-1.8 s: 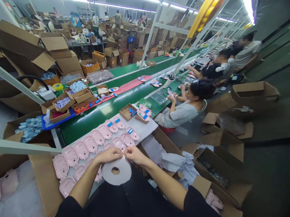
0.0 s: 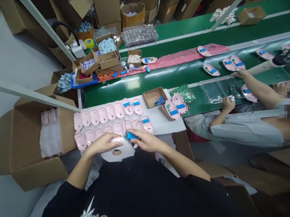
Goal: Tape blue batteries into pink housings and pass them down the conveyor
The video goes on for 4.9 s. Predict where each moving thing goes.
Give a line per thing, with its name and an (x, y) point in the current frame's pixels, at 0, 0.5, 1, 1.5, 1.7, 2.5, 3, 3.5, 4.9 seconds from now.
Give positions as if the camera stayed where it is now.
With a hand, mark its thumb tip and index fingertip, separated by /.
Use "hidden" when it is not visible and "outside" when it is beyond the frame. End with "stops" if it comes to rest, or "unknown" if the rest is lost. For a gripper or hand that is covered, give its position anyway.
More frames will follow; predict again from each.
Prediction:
white foam tape roll: (117, 151) (110, 156) (102, 161) (102, 162) (103, 162) (106, 158) (108, 155) (106, 160) hidden
blue battery with wires: (131, 136) (127, 143) (137, 131) (138, 127) (139, 127) (130, 140) (138, 127) (137, 128) (133, 123)
left hand: (123, 143)/(124, 142) (117, 147)/(119, 146) (104, 149)/(106, 148) stops
right hand: (130, 141)/(124, 132) (124, 145)/(122, 137) (135, 133)/(133, 129) (139, 130)/(134, 127) (139, 131)/(135, 127) (131, 142)/(132, 135) (136, 128)/(137, 127) (138, 129)/(138, 127) (133, 127)/(132, 126)

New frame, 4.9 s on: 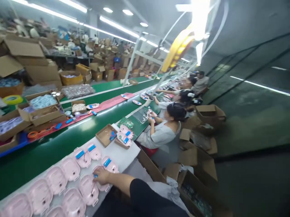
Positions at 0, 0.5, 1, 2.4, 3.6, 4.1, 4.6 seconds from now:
blue battery with wires: hidden hidden hidden (100, 140) (88, 191) (88, 179) (85, 184)
right hand: (96, 182)/(95, 181) (93, 187)/(93, 184) (76, 213)/(78, 212) (100, 138)/(99, 136) (88, 195)/(89, 187) (87, 184)/(89, 178) (86, 189)/(83, 185)

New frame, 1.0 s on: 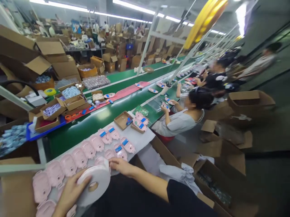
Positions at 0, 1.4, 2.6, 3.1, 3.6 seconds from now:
white foam tape roll: (93, 185) hidden (104, 193) (93, 211) (92, 213)
blue battery with wires: hidden (118, 123) (114, 156) (111, 152) (108, 156)
right hand: (108, 166)/(109, 167) (118, 121)/(117, 120) (115, 158)/(114, 154) (111, 155)/(111, 152) (109, 160)/(107, 157)

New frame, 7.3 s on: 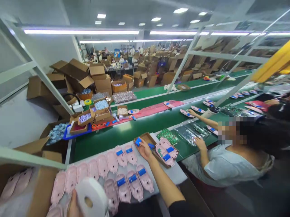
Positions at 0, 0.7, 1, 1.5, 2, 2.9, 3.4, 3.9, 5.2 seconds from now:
white foam tape roll: (92, 200) (93, 207) (92, 211) (88, 214) (81, 216) outside outside (70, 173) (89, 213)
blue battery with wires: (138, 142) (116, 178) (112, 187) (107, 193) (112, 168) (111, 160) stops
left hand: (76, 186)/(83, 185) (77, 197)/(82, 195) (76, 199)/(80, 198) (76, 201)/(79, 199) (69, 203)/(71, 204) outside outside (62, 171)/(70, 170) (70, 213)/(74, 203)
right hand: (139, 143)/(139, 139) (110, 188)/(109, 167) (107, 195)/(103, 179) (103, 206)/(101, 185) (111, 168)/(117, 159) (114, 163)/(108, 162) (107, 165)/(105, 162) (108, 216)/(107, 216) (119, 175)/(115, 175)

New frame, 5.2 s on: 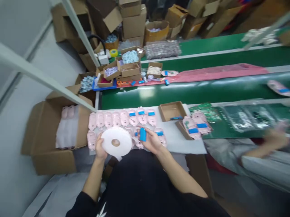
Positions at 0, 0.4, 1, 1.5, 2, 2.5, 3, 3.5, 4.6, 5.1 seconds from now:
white foam tape roll: (116, 142) (109, 147) (106, 149) (89, 147) (88, 153) (85, 154) (85, 135) (93, 142) (137, 120) (131, 128)
blue battery with wires: (143, 134) (132, 142) (121, 150) (140, 115) (122, 114) stops
left hand: (103, 138)/(106, 133) (96, 143)/(99, 139) (94, 142)/(96, 139) (86, 143)/(83, 140) (84, 149)/(81, 148) (80, 150)/(78, 151) (72, 137)/(83, 130) (85, 147)/(88, 135) (133, 123)/(132, 114) unknown
right hand: (144, 127)/(139, 126) (127, 146)/(129, 132) (117, 153)/(116, 139) (139, 115)/(145, 108) (125, 116)/(122, 111) (125, 116)/(122, 115) (99, 153)/(99, 157) (126, 153)/(122, 155) (144, 143)/(145, 145) (181, 110)/(179, 110)

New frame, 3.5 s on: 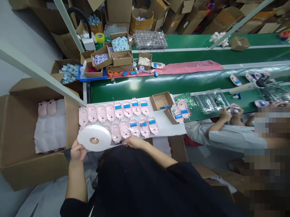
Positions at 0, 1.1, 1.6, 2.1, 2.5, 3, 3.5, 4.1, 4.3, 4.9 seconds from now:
white foam tape roll: (94, 139) (142, 110) (137, 118) (132, 127) (128, 135) (122, 140) (92, 144) (84, 156) (93, 147) (118, 107)
blue battery with wires: hidden hidden (169, 102) (168, 107) (146, 122) (136, 127) (133, 113) (122, 127) (123, 126) (130, 123)
left hand: (86, 145)/(86, 132) (139, 112)/(135, 104) unknown
right hand: (127, 145)/(123, 147) (146, 132)/(146, 134) (172, 100)/(170, 100) (170, 103)/(164, 105) (149, 120)/(144, 120) (136, 135)/(135, 126) (133, 115)/(134, 108) (126, 128)/(122, 126) (125, 128)/(122, 126) (141, 135)/(141, 134)

